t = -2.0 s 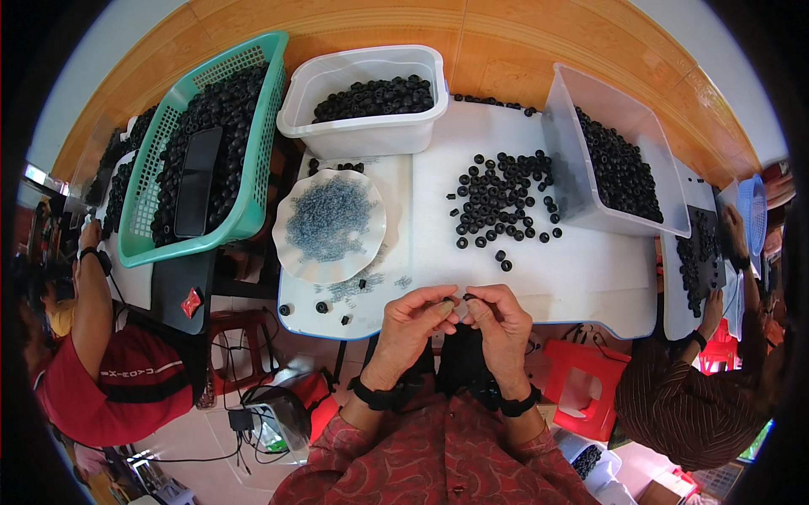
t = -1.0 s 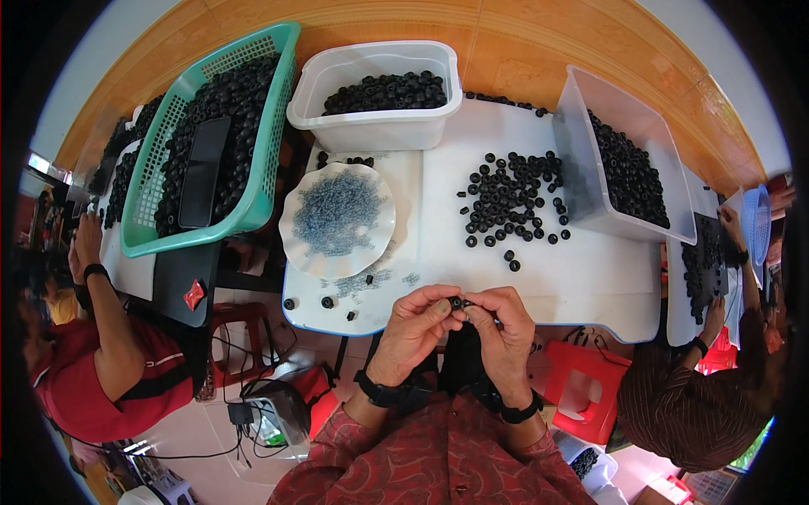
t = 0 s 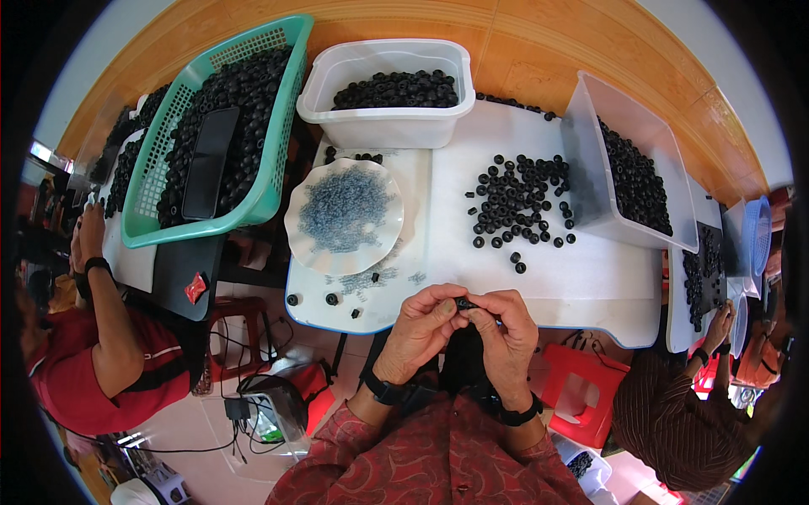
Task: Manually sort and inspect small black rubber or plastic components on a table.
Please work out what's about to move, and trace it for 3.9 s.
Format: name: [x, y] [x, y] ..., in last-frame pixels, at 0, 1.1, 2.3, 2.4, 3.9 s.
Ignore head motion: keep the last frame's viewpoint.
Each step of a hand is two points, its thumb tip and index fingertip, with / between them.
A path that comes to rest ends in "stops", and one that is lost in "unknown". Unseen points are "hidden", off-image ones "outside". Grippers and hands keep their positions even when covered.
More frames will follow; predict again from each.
small black ring-shaped component: [461, 303] [462, 303] [463, 308] [463, 308] [444, 306]
left hand: [449, 303]/[460, 289] [453, 304]/[462, 290] [454, 306]/[463, 297] [454, 306]/[463, 298] [429, 300]/[448, 294]

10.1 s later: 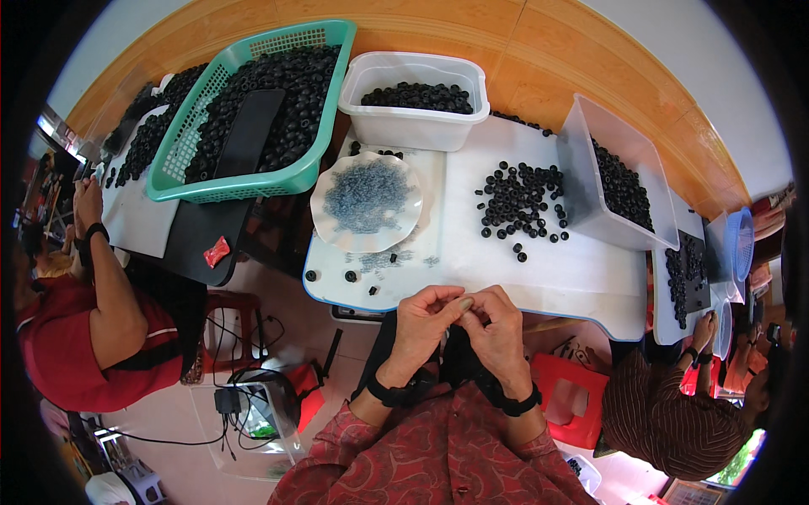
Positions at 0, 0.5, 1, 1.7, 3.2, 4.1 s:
left hand: [463, 302]/[462, 290] [439, 295]/[448, 284] [424, 298]/[442, 288] [429, 316]/[451, 287] [438, 276]/[450, 274] [425, 151]/[432, 159]
right hand: [465, 308]/[467, 301] [472, 304]/[472, 292] [468, 302]/[461, 291] [417, 315]/[454, 266] [469, 310]/[473, 296] [471, 349]/[474, 334]

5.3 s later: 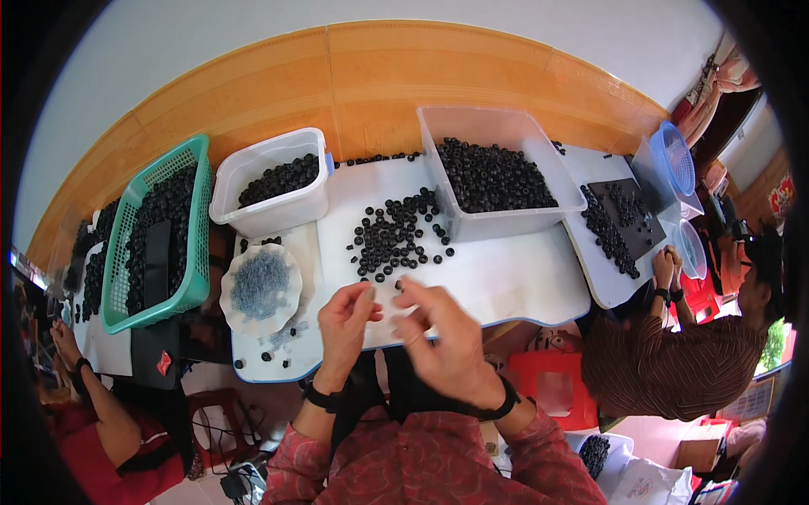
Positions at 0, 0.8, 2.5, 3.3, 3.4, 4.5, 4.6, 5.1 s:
large translucent bin of black components: [496, 174] [495, 169] [507, 171] [494, 154] stops
left hand: [370, 292]/[370, 285] [422, 235]/[418, 237] [438, 240]/[440, 235] [426, 227]/[425, 195] [438, 217]/[426, 182] [440, 215]/[431, 194] stops
right hand: [404, 319]/[409, 278] [524, 210]/[514, 214] [520, 246]/[518, 235] [498, 231]/[498, 210] [498, 231]/[498, 211] [494, 228]/[494, 221] stops

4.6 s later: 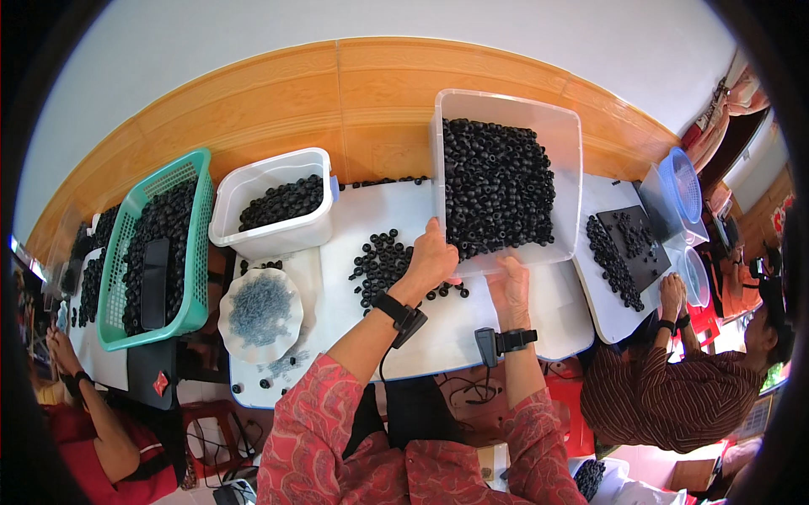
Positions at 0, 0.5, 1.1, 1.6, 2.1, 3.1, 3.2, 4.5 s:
left hand: [447, 249]/[439, 227] [448, 254]/[435, 226] [444, 251]/[431, 220] [447, 253]/[434, 221] [447, 258]/[434, 227] [446, 260]/[435, 225] [446, 260]/[435, 226] [444, 246]/[437, 208]
right hand: [500, 259]/[502, 255] [503, 259]/[502, 253] [510, 251]/[533, 240] [500, 251]/[557, 260] [502, 253]/[554, 264] [507, 252]/[553, 263] [507, 252]/[553, 264] [498, 247]/[544, 258]

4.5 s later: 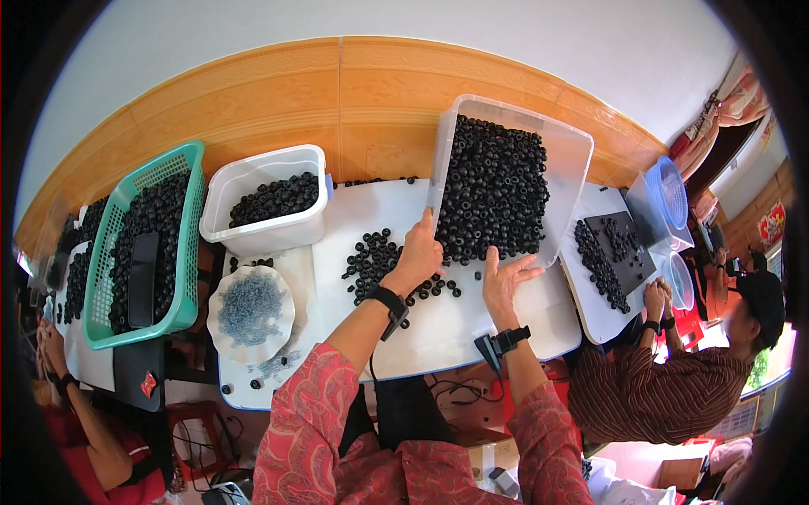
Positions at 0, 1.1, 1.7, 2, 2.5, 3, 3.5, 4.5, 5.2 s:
left hand: [436, 246]/[430, 209] [435, 240]/[424, 207] [425, 232]/[418, 205] [419, 229]/[413, 200] [418, 226]/[416, 203] [419, 227]/[417, 208] [417, 229]/[412, 215] [416, 232]/[412, 226] [413, 237]/[413, 226]
right hand: [488, 248]/[532, 260] [487, 243]/[529, 251] [494, 247]/[531, 252] [514, 252]/[547, 256] [507, 248]/[549, 252] [495, 261]/[550, 255] stops

